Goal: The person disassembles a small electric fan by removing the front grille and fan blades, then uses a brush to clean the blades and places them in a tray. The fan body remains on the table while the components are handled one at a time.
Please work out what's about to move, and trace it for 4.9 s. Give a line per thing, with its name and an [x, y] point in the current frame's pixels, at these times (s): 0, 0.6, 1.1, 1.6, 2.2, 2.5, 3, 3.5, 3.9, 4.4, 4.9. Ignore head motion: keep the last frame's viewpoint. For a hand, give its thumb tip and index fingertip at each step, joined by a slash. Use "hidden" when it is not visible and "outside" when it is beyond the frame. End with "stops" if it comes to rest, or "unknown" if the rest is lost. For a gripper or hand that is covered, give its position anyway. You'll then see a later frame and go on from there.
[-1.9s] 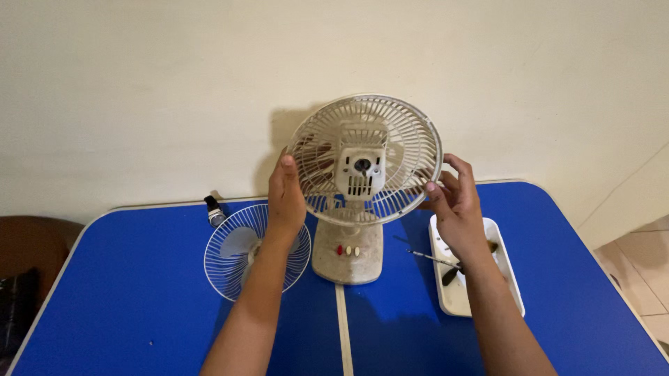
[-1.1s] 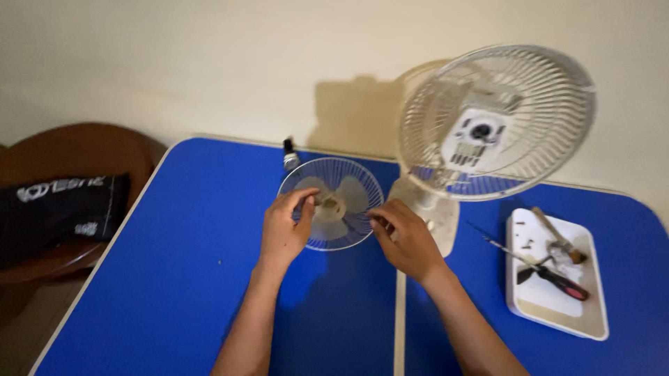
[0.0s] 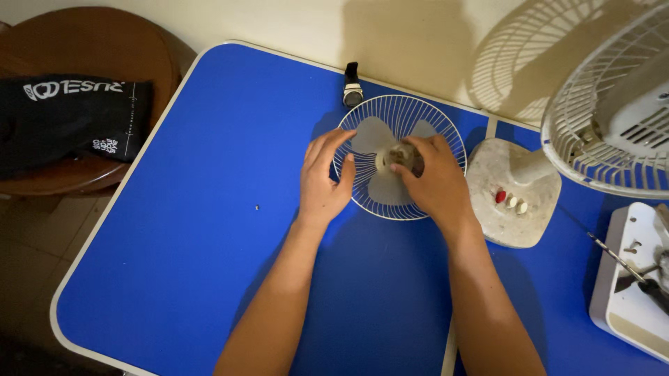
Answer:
white table fan body with rear grille: [617, 141] [617, 141] [617, 141] [617, 141] [617, 141] [617, 141] [614, 125] [622, 127] outside [613, 125] [607, 119]
translucent plastic fan blade: [401, 160] [426, 143] [414, 148] [407, 149] [435, 150] [552, 166] [611, 136] [596, 127] [588, 87] [603, 108] [597, 136]
left hand: [349, 157]/[352, 132] [340, 168]/[351, 123] [378, 158]/[375, 127] [398, 167]/[392, 128] [404, 167]/[417, 121] [504, 183]/[511, 129] [573, 156]/[556, 101] [572, 146]/[546, 87] [567, 106]/[553, 47] [564, 129]/[556, 79] [555, 155]/[556, 111]
right hand: [393, 167]/[407, 140] [417, 152]/[431, 122] [418, 162]/[425, 124] [412, 166]/[417, 132] [525, 170]/[527, 135] outside outside outside outside outside outside

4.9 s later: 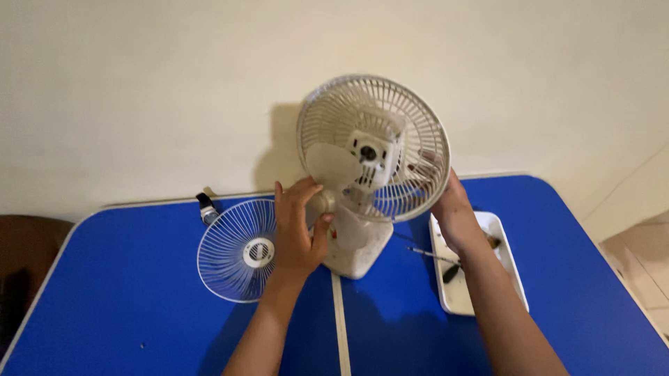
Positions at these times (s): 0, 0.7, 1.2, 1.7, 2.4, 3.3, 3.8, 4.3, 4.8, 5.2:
white table fan body with rear grille: [366, 175] [387, 180] stops
translucent plastic fan blade: [325, 198] [456, 261] [475, 241] [468, 236] [467, 236] [463, 240] [465, 245] [465, 245] [470, 237] [480, 227]
small wooden-handled paintbrush: [490, 241] [490, 241] [496, 233] [501, 224] [521, 203] [515, 230] [517, 228] [558, 226] [522, 233] [537, 225]
left hand: [331, 212]/[318, 186] [457, 276]/[459, 248] [480, 254]/[475, 225] [473, 249]/[467, 221] [471, 252]/[465, 222] [466, 254]/[464, 227] [465, 260]/[466, 232] [466, 259]/[467, 234] [471, 252]/[470, 225] [484, 242]/[480, 215]
right hand: [439, 172]/[426, 156] [512, 251]/[510, 239] [494, 247]/[498, 232] [511, 238]/[513, 232] [520, 220]/[515, 218] [503, 228]/[505, 222] [504, 229]/[502, 221] [538, 218]/[538, 215] [507, 231]/[507, 226] [522, 225]/[525, 220]

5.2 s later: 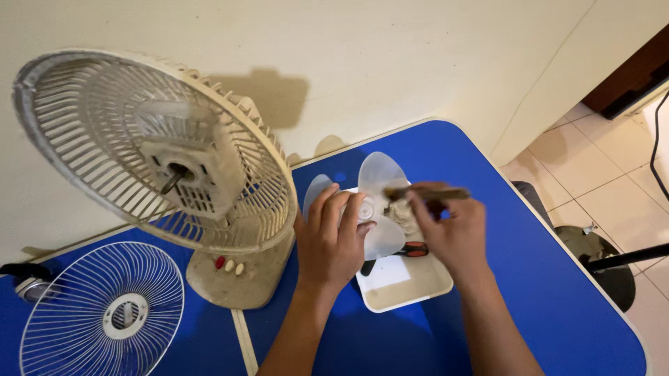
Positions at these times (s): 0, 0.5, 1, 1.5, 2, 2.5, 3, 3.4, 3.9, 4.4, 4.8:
small wooden-handled paintbrush: [424, 193] [427, 187] [405, 202] [431, 188] [414, 201] [415, 210] [419, 212] [423, 208] [409, 210] [407, 207] [401, 202]
left hand: [374, 226]/[360, 196] [374, 234]/[368, 206] [368, 227]/[355, 198] [367, 225]/[353, 197] [369, 228]/[357, 199] [363, 224]/[360, 196] [357, 221]/[351, 193] [360, 224]/[355, 195] [360, 226]/[356, 197] [366, 226]/[360, 197] [368, 232]/[365, 204]
right hand: [409, 196]/[412, 189] [407, 185]/[407, 178] [391, 206]/[388, 199] [416, 188]/[415, 180] [401, 205]/[400, 197] [410, 214]/[400, 202] [418, 219]/[405, 204] [414, 212]/[409, 200] [403, 213]/[393, 204] [394, 209]/[389, 204] [390, 203]/[386, 199]

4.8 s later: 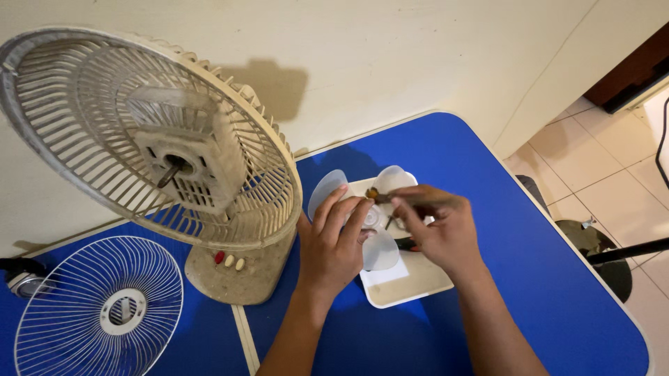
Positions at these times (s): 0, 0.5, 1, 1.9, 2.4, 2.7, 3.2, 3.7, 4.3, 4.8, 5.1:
translucent plastic fan blade: [369, 217] [369, 211] [366, 208] [360, 228] stops
small wooden-handled paintbrush: [408, 201] [439, 186] [443, 184] [399, 196] [388, 201] [400, 197] [403, 202] [401, 201] [396, 207] [410, 200] [401, 216]
left hand: [372, 230]/[370, 202] [369, 227]/[365, 199] [369, 223]/[359, 196] [374, 222]/[370, 204] [362, 210]/[363, 204] [358, 206]/[356, 194] [347, 202]/[371, 202] [324, 211]/[363, 171] [296, 207]/[358, 171] [302, 200]/[350, 170] [372, 211]/[371, 196]
right hand: [396, 202]/[392, 197] [423, 185]/[422, 177] [427, 179]/[430, 170] [399, 192]/[395, 201] [393, 203]/[387, 188] [409, 199]/[403, 190] [413, 202]/[404, 192] [411, 208]/[408, 198] [400, 210]/[400, 203] [410, 203]/[410, 197] [399, 220]/[397, 215]

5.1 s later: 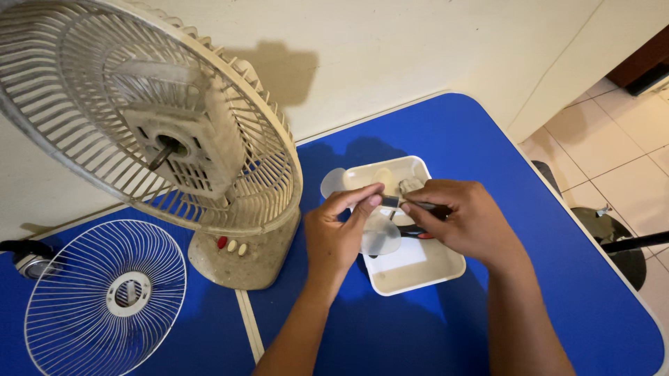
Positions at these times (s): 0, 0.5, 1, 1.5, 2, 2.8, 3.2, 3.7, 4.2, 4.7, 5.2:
translucent plastic fan blade: [373, 216] [373, 216] [377, 205] [357, 190] [346, 189] [371, 168] [379, 163] stops
small wooden-handled paintbrush: [408, 204] [426, 191] [422, 191] [417, 193] [393, 191] [417, 179] [417, 175] [414, 189] [414, 175] [414, 168] [412, 181]
left hand: [378, 199]/[377, 183] [314, 182]/[366, 163] [377, 218]/[373, 184] [366, 201]/[347, 172] [361, 195]/[342, 170] [384, 180]/[367, 154] [389, 179]/[367, 157] [385, 181]/[361, 159] [385, 180]/[361, 159] [394, 188]/[371, 160] [387, 183]/[367, 159]
right hand: [406, 208]/[404, 202] [428, 196]/[429, 189] [427, 197]/[426, 189] [426, 201]/[422, 191] [393, 198]/[391, 187] [422, 190]/[417, 174] [426, 187]/[422, 175] [417, 198]/[412, 185] [420, 187]/[419, 177] [423, 185]/[418, 169] [420, 195]/[415, 183]

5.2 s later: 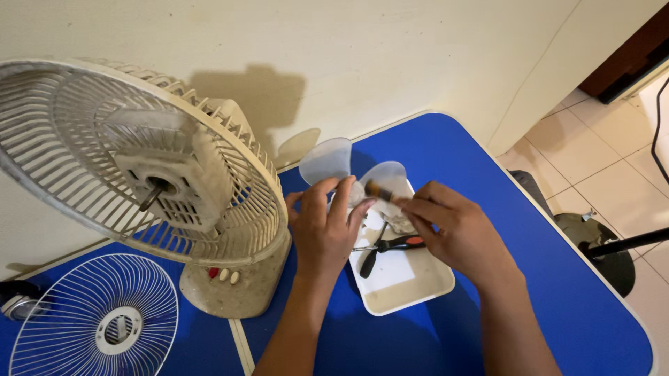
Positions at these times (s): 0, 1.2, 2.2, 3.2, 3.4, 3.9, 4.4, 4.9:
small wooden-handled paintbrush: [395, 200] [399, 205] [428, 181] [402, 203] [411, 208] [421, 191] [424, 186] [421, 197]
right hand: [404, 213]/[398, 202] [406, 215]/[401, 201] [433, 185]/[435, 176] [410, 210]/[404, 201] [416, 213]/[414, 203] [424, 192]/[423, 183] [430, 192]/[431, 183] [400, 195]/[401, 181]

